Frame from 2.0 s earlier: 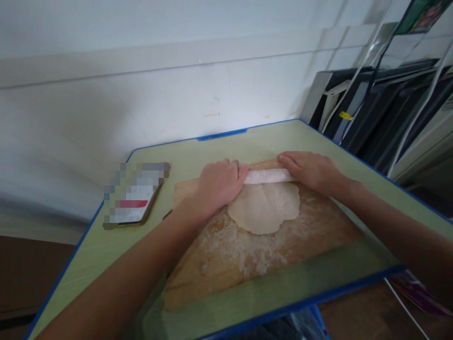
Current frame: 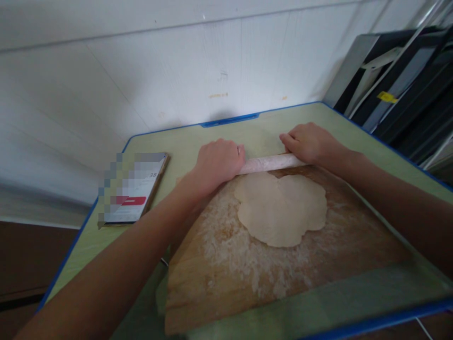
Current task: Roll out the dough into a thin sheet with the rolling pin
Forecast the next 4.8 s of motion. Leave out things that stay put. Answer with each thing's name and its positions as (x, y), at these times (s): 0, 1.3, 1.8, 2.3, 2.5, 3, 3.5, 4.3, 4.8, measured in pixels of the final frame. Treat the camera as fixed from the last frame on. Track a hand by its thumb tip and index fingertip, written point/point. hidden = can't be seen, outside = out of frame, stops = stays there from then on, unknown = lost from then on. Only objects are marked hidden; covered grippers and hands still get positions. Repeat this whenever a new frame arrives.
floured wooden rolling pin: (265, 163) (269, 173) (279, 203) (283, 204) (285, 197) (286, 179) (285, 184) (276, 192) (280, 174)
flat sheet of dough: (281, 207) (281, 207) (279, 212) (283, 214) (277, 214) (276, 210) (273, 208) (269, 212) (274, 210)
left hand: (239, 147)/(232, 158) (248, 157)/(237, 168) (263, 191)/(244, 178) (281, 172)/(271, 164) (287, 157)/(274, 162) (303, 127)/(286, 145) (301, 144)/(283, 152) (278, 156)/(266, 151) (287, 125)/(271, 137)
right hand: (282, 136)/(285, 150) (296, 168)/(294, 174) (330, 253)/(311, 216) (303, 246)/(309, 207) (306, 229)/(306, 195) (311, 201)/(299, 171) (299, 225)/(304, 182) (294, 223)/(299, 184) (310, 170)/(295, 162)

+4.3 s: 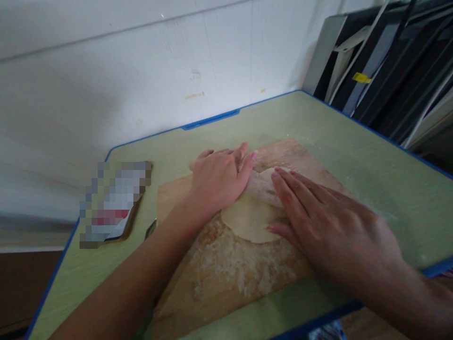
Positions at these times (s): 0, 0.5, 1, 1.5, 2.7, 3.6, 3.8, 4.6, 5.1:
floured wooden rolling pin: (258, 189) (262, 170) (265, 161) (262, 160) (257, 199) (248, 159) (248, 158) (248, 194) (236, 177)
flat sheet of dough: (256, 209) (262, 207) (261, 204) (261, 204) (261, 207) (264, 202) stops
left hand: (255, 153)/(246, 148) (263, 119)/(252, 133) (265, 109)/(254, 127) (265, 107)/(252, 126) (241, 199)/(233, 178) (238, 135)/(230, 149) (233, 130)/(227, 144) (253, 224)/(231, 204) (226, 183)/(215, 179)
right hand: (275, 219)/(276, 178) (287, 163)/(275, 156) (291, 137)/(284, 142) (287, 136)/(281, 145) (289, 207)/(286, 176) (262, 139)/(261, 143) (263, 139)/(261, 143) (267, 176)/(258, 158) (240, 150)/(242, 158)

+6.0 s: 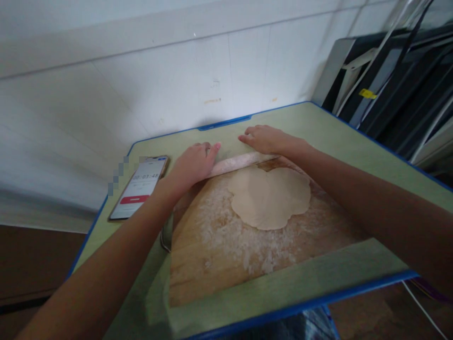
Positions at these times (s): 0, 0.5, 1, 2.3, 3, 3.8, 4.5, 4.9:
floured wooden rolling pin: (232, 163) (245, 189) (240, 185) (231, 180) (244, 183) (234, 172) (229, 170) (230, 169)
left hand: (216, 150)/(214, 154) (252, 222)/(228, 198) (253, 224)/(227, 195) (233, 202)/(219, 178) (254, 223)/(230, 178) (224, 172)/(216, 178) (215, 159)/(210, 166) (211, 184)/(217, 169)

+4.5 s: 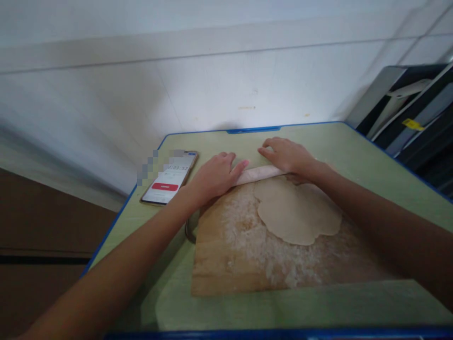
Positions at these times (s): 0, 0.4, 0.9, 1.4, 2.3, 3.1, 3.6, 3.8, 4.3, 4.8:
floured wooden rolling pin: (255, 175) (258, 173) (296, 163) (311, 162) (310, 166) (323, 170) (310, 166) stops
flat sheet of dough: (296, 210) (296, 210) (296, 208) (297, 208) hidden (311, 161) (300, 225) (300, 233) (294, 234) (287, 229)
left hand: (247, 162)/(237, 167) (246, 184)/(252, 171) (261, 204)/(270, 186) (308, 258)/(318, 210) unknown
right hand: (259, 149)/(261, 154) (267, 176)/(271, 173) (322, 173)/(321, 173) (332, 170)/(327, 168) (325, 173)/(325, 171) stops

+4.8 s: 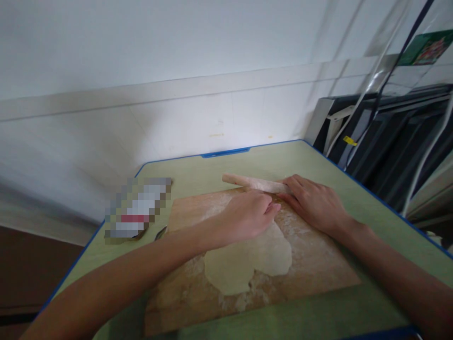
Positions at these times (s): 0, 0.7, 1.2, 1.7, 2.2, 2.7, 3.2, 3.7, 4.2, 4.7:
floured wooden rolling pin: (269, 187) (270, 187) (249, 211) (238, 217) (236, 206) (236, 200) (234, 195) (235, 191) (234, 186) (233, 187)
flat sheet of dough: (248, 252) (231, 234) (230, 236) (225, 235) (225, 230) (226, 228) (227, 226) (228, 224) (229, 223) (229, 220)
left hand: (277, 205)/(266, 217) (250, 188)/(241, 191) (230, 209)/(225, 201) (234, 217)/(223, 202) (235, 216)/(226, 194) (239, 207)/(220, 196) (237, 197)/(220, 192) (233, 184)/(220, 191) (228, 176)/(220, 186) (227, 175)/(220, 184)
right hand: (281, 193)/(284, 191) (281, 193)/(284, 189) (268, 219)/(268, 209) (249, 229)/(244, 197) (240, 208)/(245, 194) (236, 202)/(250, 197) (233, 189)/(250, 194) (234, 177)/(248, 187) (235, 173)/(246, 183) (236, 172)/(246, 181)

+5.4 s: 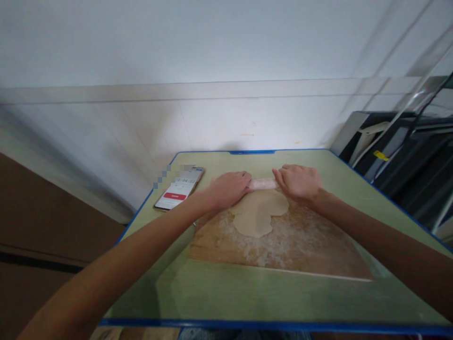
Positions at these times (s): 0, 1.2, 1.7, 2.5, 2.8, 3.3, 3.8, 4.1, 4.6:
left hand: (252, 188)/(248, 187) (260, 191)/(249, 183) (260, 186)/(249, 181) (262, 181)/(245, 185) (262, 179)/(243, 186) (262, 177)/(244, 185) (261, 175)/(245, 183) stops
right hand: (273, 172)/(280, 182) (257, 177)/(261, 185) (255, 172)/(264, 182) (254, 166)/(263, 176) (254, 165)/(263, 174) (252, 163)/(262, 171) (252, 162)/(260, 168) stops

